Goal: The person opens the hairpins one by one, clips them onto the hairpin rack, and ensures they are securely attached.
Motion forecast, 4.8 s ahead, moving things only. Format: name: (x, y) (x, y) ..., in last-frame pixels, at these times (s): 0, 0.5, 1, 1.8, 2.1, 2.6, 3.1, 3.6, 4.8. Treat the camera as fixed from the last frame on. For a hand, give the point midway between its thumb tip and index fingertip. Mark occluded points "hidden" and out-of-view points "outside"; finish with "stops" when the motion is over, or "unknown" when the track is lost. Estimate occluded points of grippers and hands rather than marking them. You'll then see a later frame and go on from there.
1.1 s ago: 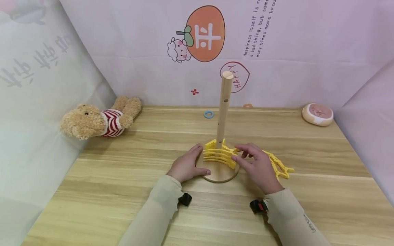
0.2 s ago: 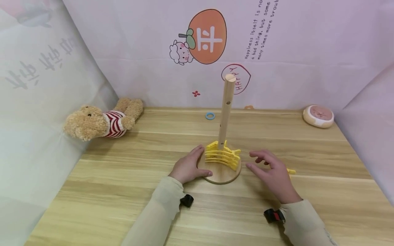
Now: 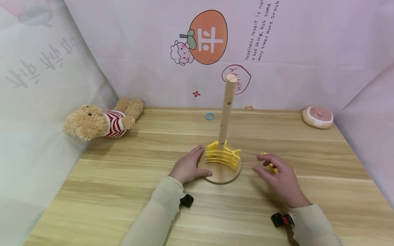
yellow hairpin clip: (281, 165) (281, 165) (276, 164) (281, 155) (267, 149) (247, 147) (239, 149) (231, 146) (227, 145)
right hand: (258, 163) (277, 172) (289, 173) (296, 162) (281, 158) (263, 157) (253, 158) (247, 155) (239, 153)

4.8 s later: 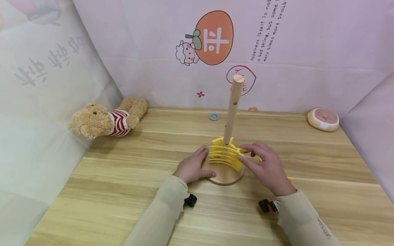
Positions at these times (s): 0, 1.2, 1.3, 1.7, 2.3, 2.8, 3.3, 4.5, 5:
yellow hairpin clip: (274, 170) (274, 170) (274, 170) (274, 170) (274, 170) (283, 174) (286, 165) (255, 158) (240, 151)
right hand: (243, 154) (254, 156) (256, 158) (269, 165) (290, 174) (290, 179) (295, 167) (269, 156) (257, 152)

